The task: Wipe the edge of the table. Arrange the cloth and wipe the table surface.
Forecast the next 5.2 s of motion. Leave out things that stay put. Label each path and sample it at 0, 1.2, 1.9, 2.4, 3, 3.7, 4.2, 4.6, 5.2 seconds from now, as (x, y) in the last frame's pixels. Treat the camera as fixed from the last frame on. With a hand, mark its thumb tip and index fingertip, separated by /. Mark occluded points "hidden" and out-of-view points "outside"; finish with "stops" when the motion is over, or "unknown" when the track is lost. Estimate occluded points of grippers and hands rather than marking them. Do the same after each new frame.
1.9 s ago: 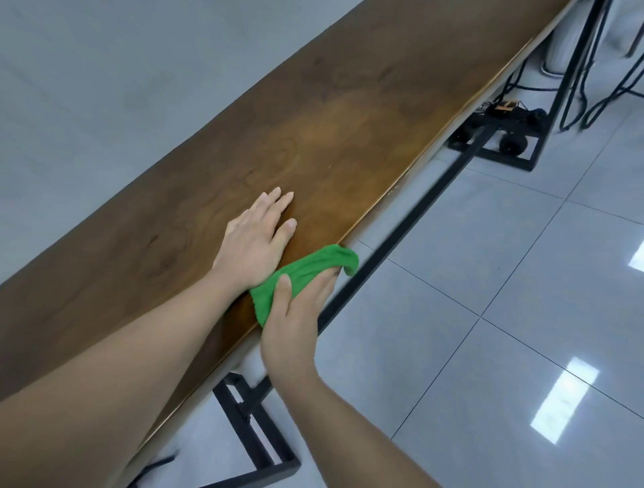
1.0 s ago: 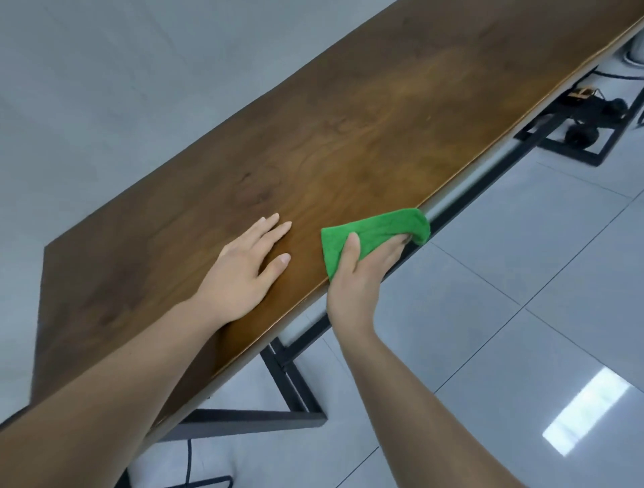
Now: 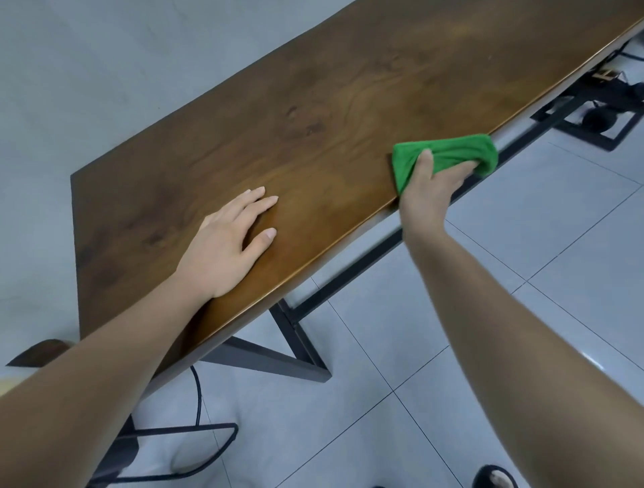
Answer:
green cleaning cloth: (441, 158) (267, 283) (190, 342) (146, 390) (92, 448) outside (73, 298) (116, 294) (127, 268)
left hand: (272, 224)/(274, 195) (161, 295)/(164, 263) (159, 296)/(165, 267) (154, 292)/(164, 268) (25, 401)/(50, 385) outside (104, 298)/(96, 306) (92, 305)/(84, 294) (92, 267)/(101, 286)
right hand: (433, 153)/(476, 164) (245, 284)/(307, 279) (163, 344)/(235, 332) unknown

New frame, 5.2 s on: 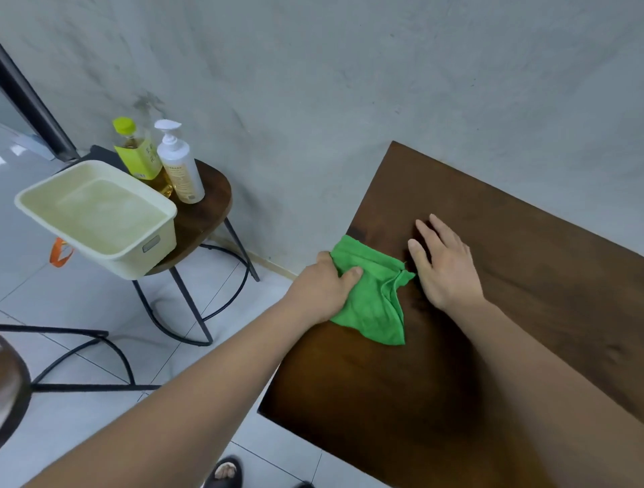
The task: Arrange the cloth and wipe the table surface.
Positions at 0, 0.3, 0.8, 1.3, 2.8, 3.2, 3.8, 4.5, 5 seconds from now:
green cleaning cloth: (370, 289) (381, 228) (406, 174) (363, 231) (341, 301) (314, 360) (379, 227) (403, 171) (398, 221)
left hand: (360, 265)/(335, 264) (378, 204)/(366, 212) (395, 156)/(393, 169) (361, 231)/(364, 203) (332, 302)/(332, 276) (302, 358)/(307, 325) (376, 207)/(369, 195) (398, 154)/(389, 148) (390, 223)/(384, 194)
right hand: (414, 242)/(419, 224) (413, 236)/(423, 214) (409, 235)/(419, 211) (412, 238)/(421, 214) (403, 242)/(420, 218) (393, 257)/(410, 234) (406, 255)/(416, 234) (406, 254)/(415, 230) (410, 257)/(417, 224)

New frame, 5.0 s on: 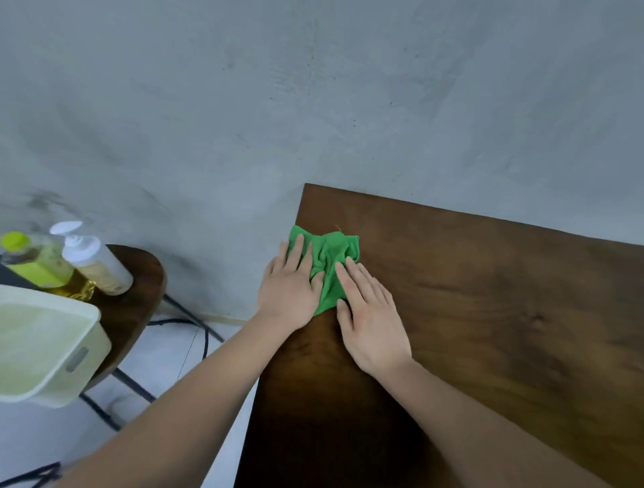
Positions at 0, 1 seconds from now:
green cleaning cloth: (326, 262) (440, 300)
left hand: (319, 267)/(307, 240) (473, 293)/(438, 256)
right hand: (343, 297)/(342, 264) (522, 338)/(529, 292)

